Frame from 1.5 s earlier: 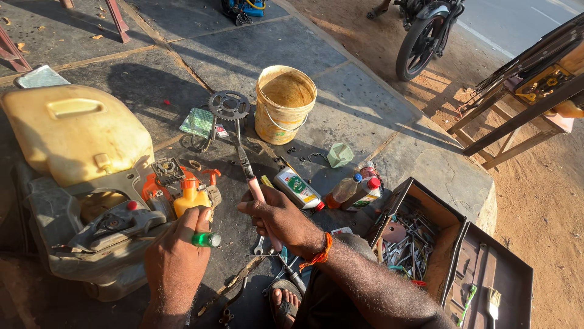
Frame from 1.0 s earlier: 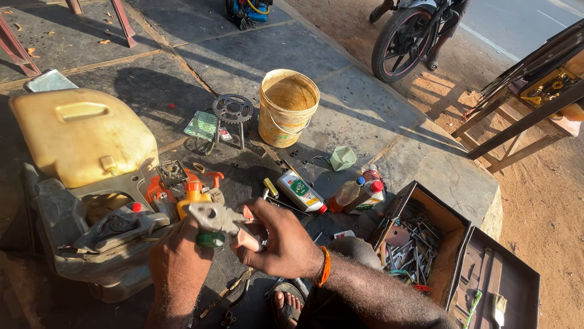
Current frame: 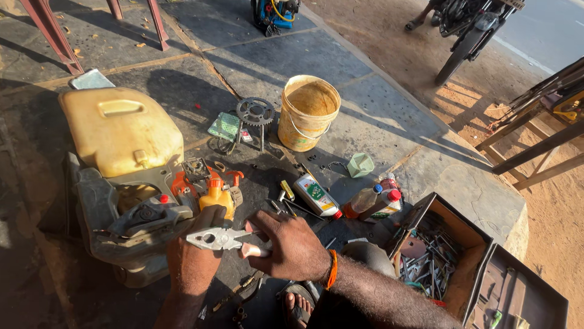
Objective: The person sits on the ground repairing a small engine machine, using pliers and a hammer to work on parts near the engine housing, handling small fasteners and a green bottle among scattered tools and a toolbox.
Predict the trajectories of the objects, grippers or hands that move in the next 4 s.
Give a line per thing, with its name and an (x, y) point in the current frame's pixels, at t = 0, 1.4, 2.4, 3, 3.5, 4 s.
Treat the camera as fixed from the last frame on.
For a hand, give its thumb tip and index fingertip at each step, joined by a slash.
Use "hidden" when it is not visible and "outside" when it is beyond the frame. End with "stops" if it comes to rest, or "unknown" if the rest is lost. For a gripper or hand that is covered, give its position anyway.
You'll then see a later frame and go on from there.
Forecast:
pink-handled pliers: (234, 241) (242, 225) (268, 192) (267, 194) (268, 198) (276, 216)
green-handled long screwdriver: hidden (226, 238) (259, 231) (249, 226) (239, 231) (240, 237)
left hand: (222, 232)/(217, 212) (229, 235)/(219, 233) (248, 221)/(243, 214) (241, 213)/(231, 211) (241, 218)/(223, 211) (243, 226)/(226, 219)
right hand: (243, 258)/(249, 228) (249, 246)/(253, 218) (266, 222)/(271, 202) (267, 224)/(271, 204) (265, 227)/(272, 209) (265, 238)/(272, 215)

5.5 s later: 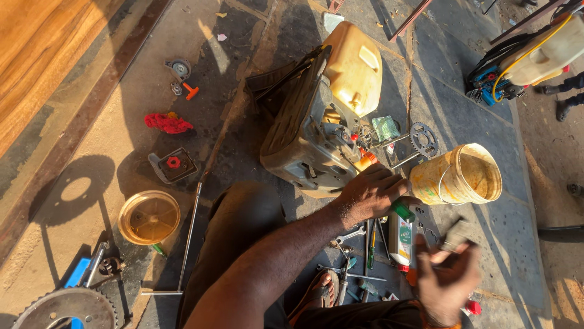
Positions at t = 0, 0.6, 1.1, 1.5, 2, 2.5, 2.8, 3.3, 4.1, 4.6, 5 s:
pink-handled pliers: (447, 244) (497, 269) (417, 209) (357, 206) (332, 193) (332, 190) stops
green-handled long screwdriver: (402, 211) (405, 222) (386, 190) (336, 173) (320, 163) (320, 161) (321, 158) (321, 157) (321, 170) stops
left hand: (418, 203)/(402, 188) (416, 212)/(409, 199) (384, 196)/(383, 185) (351, 177)/(348, 184) (333, 169)/(327, 176) (333, 165)/(327, 174) (336, 164)/(330, 170) (335, 163)/(328, 170) (335, 173)/(330, 182) stops
right hand: (423, 247)/(448, 241) (448, 254)/(476, 260) (402, 213)/(393, 207) (357, 204)/(342, 202) (337, 193)/(321, 192) (343, 188)/(323, 187) (343, 185)/(321, 185) (342, 193)/(314, 191) (338, 196)/(315, 198) (321, 202)/(317, 208) (332, 202)/(317, 197)

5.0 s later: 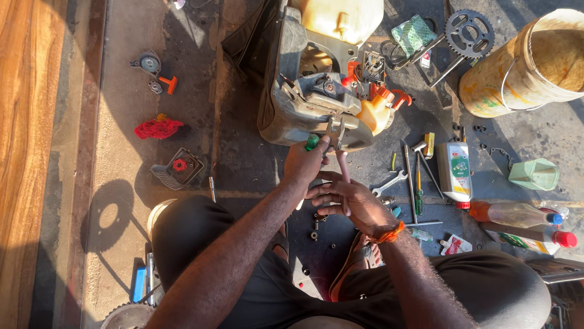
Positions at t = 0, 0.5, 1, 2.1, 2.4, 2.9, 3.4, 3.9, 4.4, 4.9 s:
green-handled long screwdriver: (312, 143) (313, 143) (314, 142) (327, 138) (326, 137) (328, 153) (324, 151) (325, 149) (318, 142) (312, 140)
left hand: (327, 138)/(331, 152) (328, 139)/(334, 153) (328, 139)/(332, 153) (343, 134)/(327, 149) (344, 133)/(329, 147) (354, 150)/(333, 164) (350, 153)/(331, 171) (347, 150)/(335, 164) (335, 140)/(324, 156) (327, 139)/(328, 149)
right hand: (331, 181)/(316, 175) (333, 183)/(326, 165) (332, 182)/(322, 172) (325, 180)/(307, 180) (325, 181)/(307, 182) (330, 181)/(315, 190) (321, 183)/(310, 192) (334, 183)/(316, 181) (332, 179)/(309, 170) (331, 176)/(306, 176)

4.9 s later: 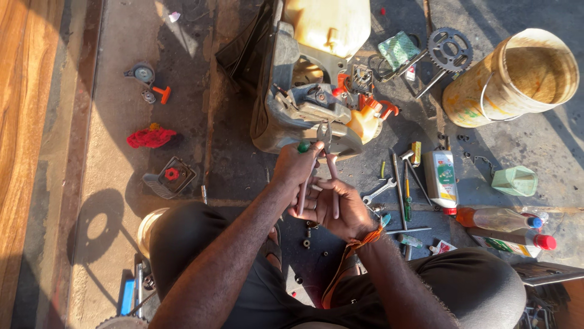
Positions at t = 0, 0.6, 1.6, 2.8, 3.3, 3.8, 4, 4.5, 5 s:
green-handled long screwdriver: (304, 146) (299, 147) (303, 153) (298, 159) (296, 155) (301, 154) (299, 153) (292, 150) (302, 148)
left hand: (319, 145)/(320, 155) (319, 144)/(318, 154) (322, 146)/(320, 158) (313, 149)/(318, 165) (311, 149)/(313, 168) (317, 147)/(318, 163) (317, 148)/(320, 159) (315, 146)/(314, 148) (319, 142)/(321, 153)
right hand: (323, 180)/(299, 180) (327, 173)/(300, 180) (323, 174)/(298, 180) (317, 180)/(313, 166) (317, 180)/(301, 188) (322, 182)/(305, 177) (338, 212)/(302, 184) (321, 187)/(299, 190) (319, 185)/(301, 184)

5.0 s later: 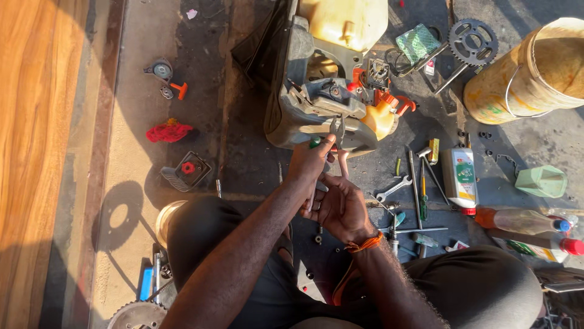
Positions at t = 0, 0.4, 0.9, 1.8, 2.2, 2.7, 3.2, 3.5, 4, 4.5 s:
right hand: (331, 180)/(313, 179) (331, 176)/(314, 182) (336, 173)/(319, 175) (332, 182)/(314, 176) (329, 174)/(314, 172) (335, 171)/(314, 161) (343, 169)/(313, 173) (343, 161)/(312, 171) (333, 167)/(320, 178) (338, 173)/(320, 180)

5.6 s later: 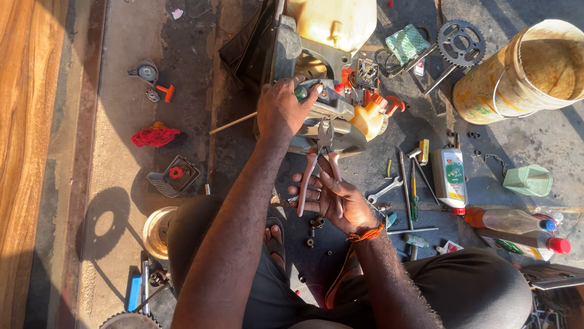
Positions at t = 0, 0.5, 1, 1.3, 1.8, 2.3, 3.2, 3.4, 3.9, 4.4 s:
pink-handled pliers: (322, 161) (321, 159) (320, 159) (316, 170) (355, 190) (372, 119) (372, 151) (409, 156) (483, 184) (473, 209)
green-handled long screwdriver: (299, 93) (300, 95) (302, 95) (300, 95) (292, 111) (283, 134) (291, 140) (306, 140) (293, 145) (408, 223)
engine sprayer with yellow tank: (314, 64) (314, 64) (314, 64) (315, 62) (318, 72) (288, 87) (324, 97) (332, 102) (329, 111) (302, 117)
left hand: (319, 88)/(298, 81) (316, 87)/(300, 81) (315, 88)/(299, 82) (325, 93)/(300, 77) (318, 125)/(298, 91) (315, 147)/(291, 115) (320, 157)/(306, 118) (337, 154)/(320, 112) (321, 162)/(296, 118) (407, 224)/(413, 208)
right hand: (329, 173)/(311, 153) (329, 164)/(311, 145) (317, 161)/(312, 143) (310, 180)/(308, 172) (347, 197)/(345, 189) (355, 119)/(360, 115) (359, 151)/(365, 147) (396, 145)/(396, 139) (494, 171)/(461, 171) (437, 228)/(440, 204)

